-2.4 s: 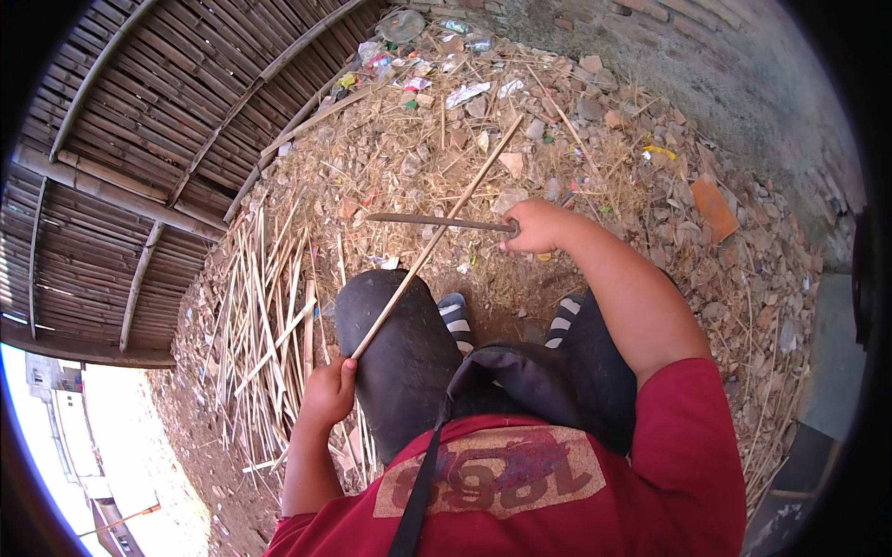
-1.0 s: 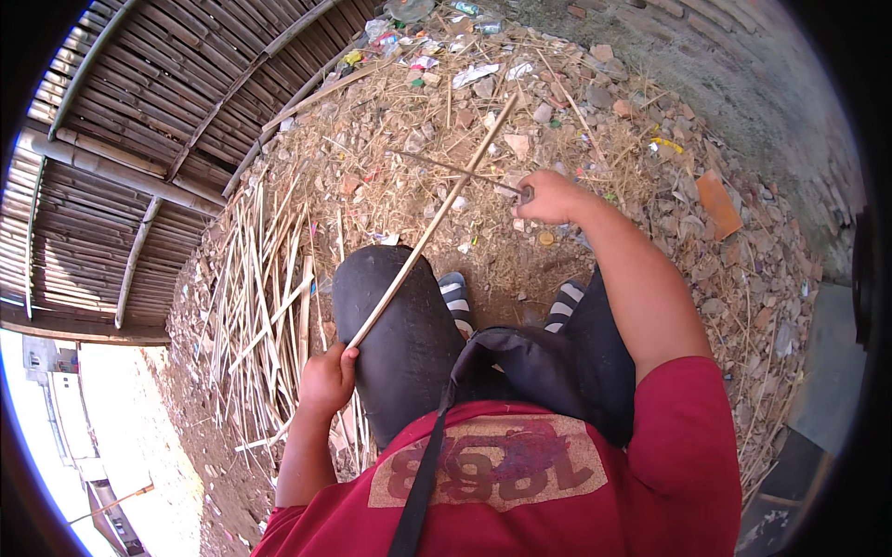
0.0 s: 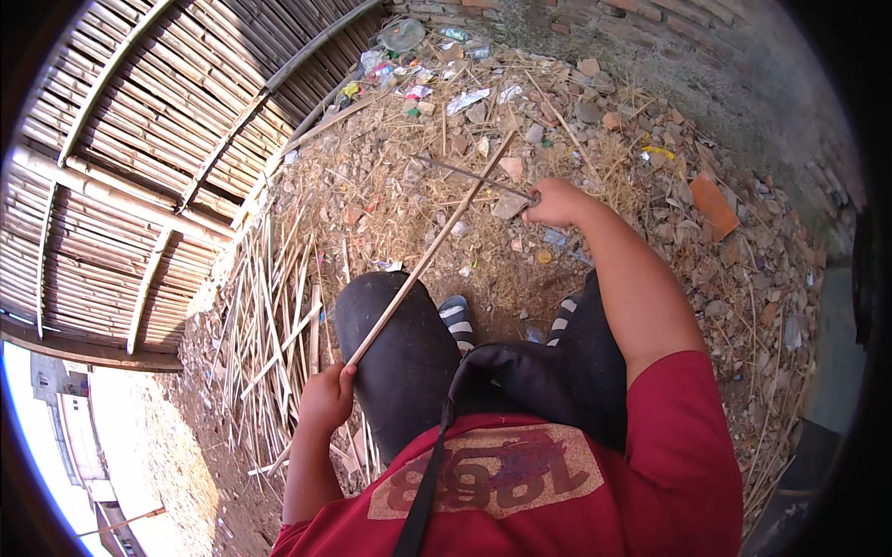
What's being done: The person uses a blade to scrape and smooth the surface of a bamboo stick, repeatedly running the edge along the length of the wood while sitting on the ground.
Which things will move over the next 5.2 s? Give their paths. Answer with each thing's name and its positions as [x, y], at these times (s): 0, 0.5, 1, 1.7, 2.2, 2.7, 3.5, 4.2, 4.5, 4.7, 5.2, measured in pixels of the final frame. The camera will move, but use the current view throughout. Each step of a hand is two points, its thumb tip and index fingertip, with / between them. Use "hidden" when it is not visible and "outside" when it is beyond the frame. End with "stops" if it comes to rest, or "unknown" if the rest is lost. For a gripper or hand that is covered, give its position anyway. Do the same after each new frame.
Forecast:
long metal blade: [474, 175] [450, 183] [418, 233] [451, 190] [431, 211] [414, 269] [420, 208] [478, 171] [427, 236] [462, 169] [463, 163]
right hand: [523, 219]/[532, 198] [507, 233]/[509, 216] [497, 253]/[496, 231] [509, 237]/[513, 221] [506, 241]/[510, 227] [491, 264]/[489, 246] [492, 242]/[492, 227] [520, 216]/[521, 202] [498, 240]/[501, 221] [511, 219]/[519, 205] [517, 209]/[525, 194]

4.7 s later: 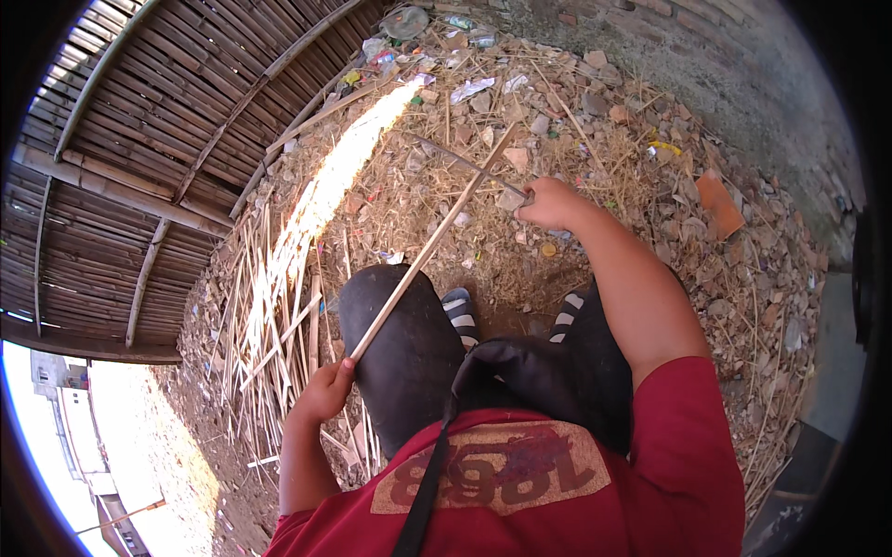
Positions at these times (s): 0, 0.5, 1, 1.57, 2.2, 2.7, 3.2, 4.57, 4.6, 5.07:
long metal blade: [468, 163] [470, 157] [415, 238] [452, 185] [431, 219] [422, 230] [454, 174] [427, 197] [420, 218] [436, 195]
left hand: [350, 358]/[348, 386] [349, 362]/[349, 389] [356, 364]/[348, 378] [359, 355]/[350, 369] [365, 356]/[352, 370] [363, 356]/[356, 371] [361, 351]/[352, 364] stops
right hand: [518, 215]/[526, 200] [525, 205]/[532, 190] [491, 248]/[501, 229] [509, 238]/[510, 222] [509, 242]/[506, 231] [505, 248]/[504, 228] [517, 227]/[514, 212] [504, 241]/[502, 222] [501, 245]/[498, 226] [513, 230]/[511, 214]

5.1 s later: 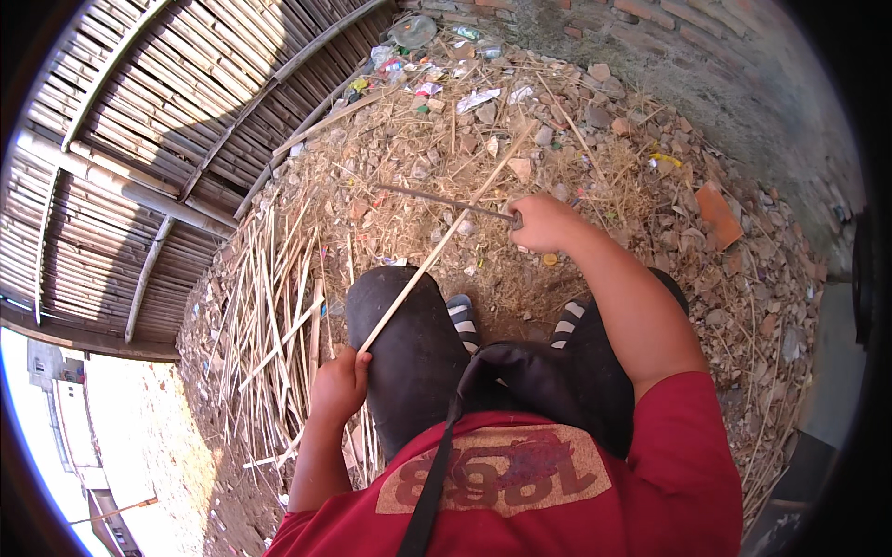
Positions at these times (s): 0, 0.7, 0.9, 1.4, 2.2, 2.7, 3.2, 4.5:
long metal blade: [445, 201] [441, 186] [475, 174] [494, 159] [466, 184] [428, 237] [440, 225] [443, 202]
pale bamboo stick: [424, 267] [419, 261] [427, 269] [424, 276] [404, 254] [415, 269] stops
left hand: [365, 355]/[353, 366] [362, 353]/[350, 366] [365, 352]/[353, 363] [363, 354]/[350, 366] [339, 358]/[341, 372] [354, 357]/[349, 376] [356, 360]/[351, 373] [356, 352]/[347, 368]
right hand: [519, 238]/[517, 222] [511, 233]/[508, 217] [529, 231]/[528, 219] [539, 215]/[540, 203] [528, 222]/[533, 211] [504, 251]/[509, 238] [514, 241]/[516, 228] [508, 241]/[504, 225]

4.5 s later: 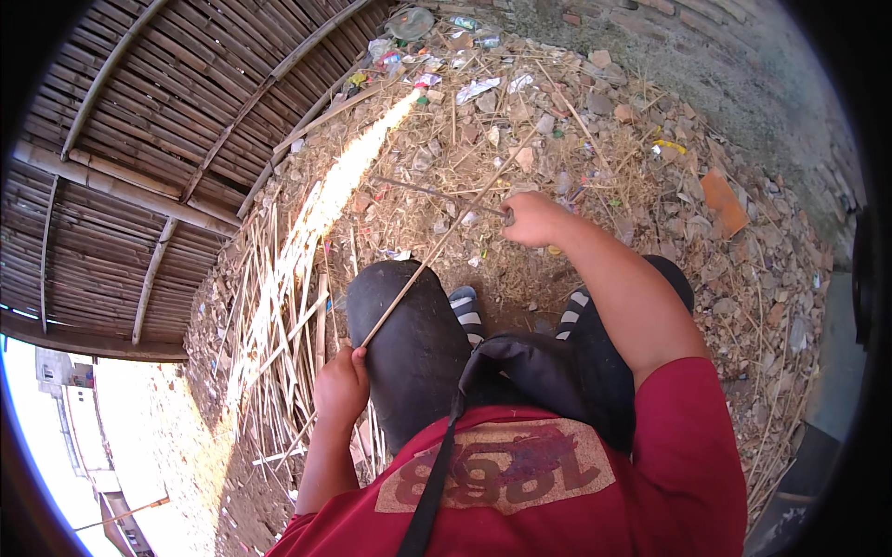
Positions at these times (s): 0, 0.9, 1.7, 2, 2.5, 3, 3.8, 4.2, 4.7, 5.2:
long metal blade: [443, 195] [450, 191] [487, 163] [423, 227] [415, 221] [418, 237] [415, 208] [433, 199] [412, 257] [457, 179]
pale bamboo stick: [424, 265] [423, 261] [422, 259] [423, 256] [426, 246] [424, 250] [415, 251] [420, 256] [424, 266] [420, 255]
right hand: [510, 233]/[505, 216] [519, 223]/[516, 206] [536, 209]/[533, 198] [514, 227]/[511, 217] [503, 231]/[501, 217] [499, 242]/[499, 227] [492, 240]/[502, 224] [495, 241]/[498, 232] [495, 255]/[489, 240] [521, 222]/[518, 215]

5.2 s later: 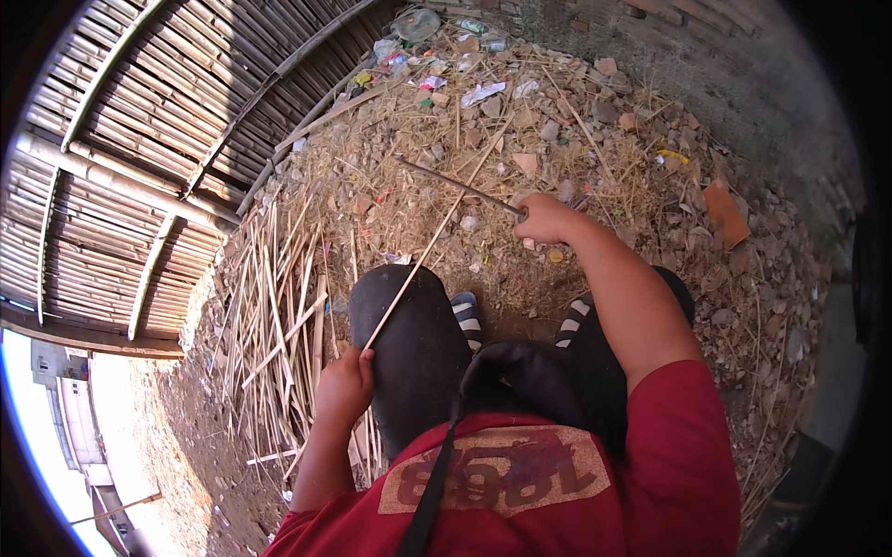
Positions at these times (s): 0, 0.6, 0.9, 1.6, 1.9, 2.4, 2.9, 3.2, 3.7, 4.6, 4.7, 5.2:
long metal blade: [460, 184] [560, 114] [560, 101] [636, 195] [629, 198] [622, 195] [610, 190] [612, 189] [616, 192] [479, 61] [477, 74] [414, 209]
pale bamboo stick: [421, 260] [386, 275] hidden hidden hidden hidden hidden hidden hidden hidden hidden hidden
thin tan bamboo stick: hidden hidden [346, 335] [364, 345] [370, 342] [355, 332] [337, 320] [317, 331] [263, 329] [192, 252] [214, 230] [428, 186]
left hand: [369, 352]/[360, 363] [333, 364]/[328, 377] [245, 352]/[228, 347] [389, 404]/[375, 404] [390, 403]/[376, 404] [379, 403]/[370, 404] [356, 401]/[350, 402] [345, 395]/[339, 395] [312, 391]/[309, 388] [274, 350]/[281, 349] [282, 339]/[290, 339] [364, 315]/[366, 317]
right hand: [523, 229]/[520, 222] [567, 181]/[579, 173] [576, 166]/[593, 155] [670, 233]/[676, 229] [668, 237]/[675, 236] [659, 234]/[666, 230] [650, 233]/[658, 229] [650, 233]/[658, 230] [643, 229]/[651, 224] [535, 148]/[538, 132] [532, 161]/[538, 146] [505, 232]/[508, 214]

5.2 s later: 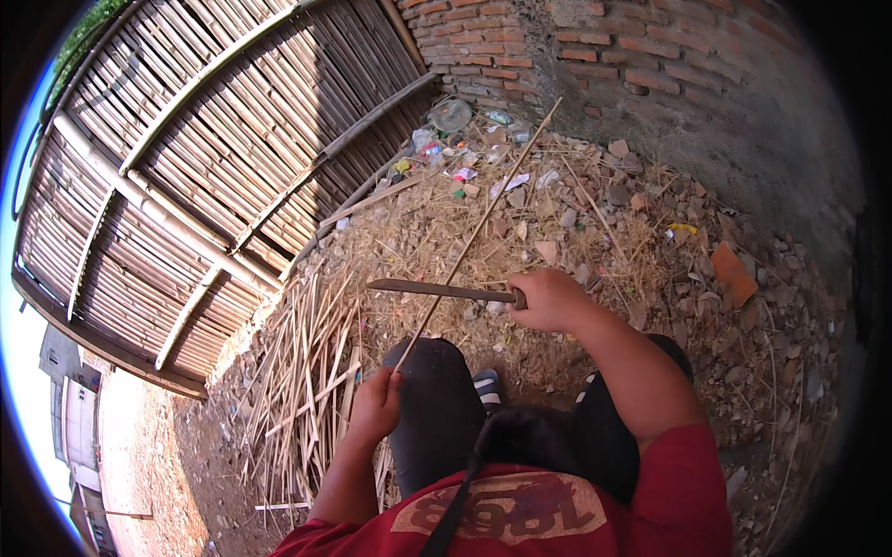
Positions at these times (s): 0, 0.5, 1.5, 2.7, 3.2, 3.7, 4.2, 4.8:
long metal blade: [443, 290] [455, 259] [446, 313] [470, 285] [476, 295] [433, 336] [443, 328] [436, 324]
thin tan bamboo stick: [454, 270] [474, 260] [467, 310] [454, 345] [462, 354] [453, 343] [453, 337] [433, 335]
left hand: [395, 376]/[397, 379] [412, 375]/[409, 378] [401, 408]/[397, 404] [391, 436]/[386, 440] [396, 437]/[389, 444] [391, 429]/[390, 444] stops
right hand: [518, 310]/[522, 295] [522, 292]/[525, 277] [527, 307]/[528, 296] [526, 316]/[527, 307] [537, 316]/[536, 307] [509, 341]/[508, 329] [510, 335]/[507, 326] [509, 332]/[509, 321]

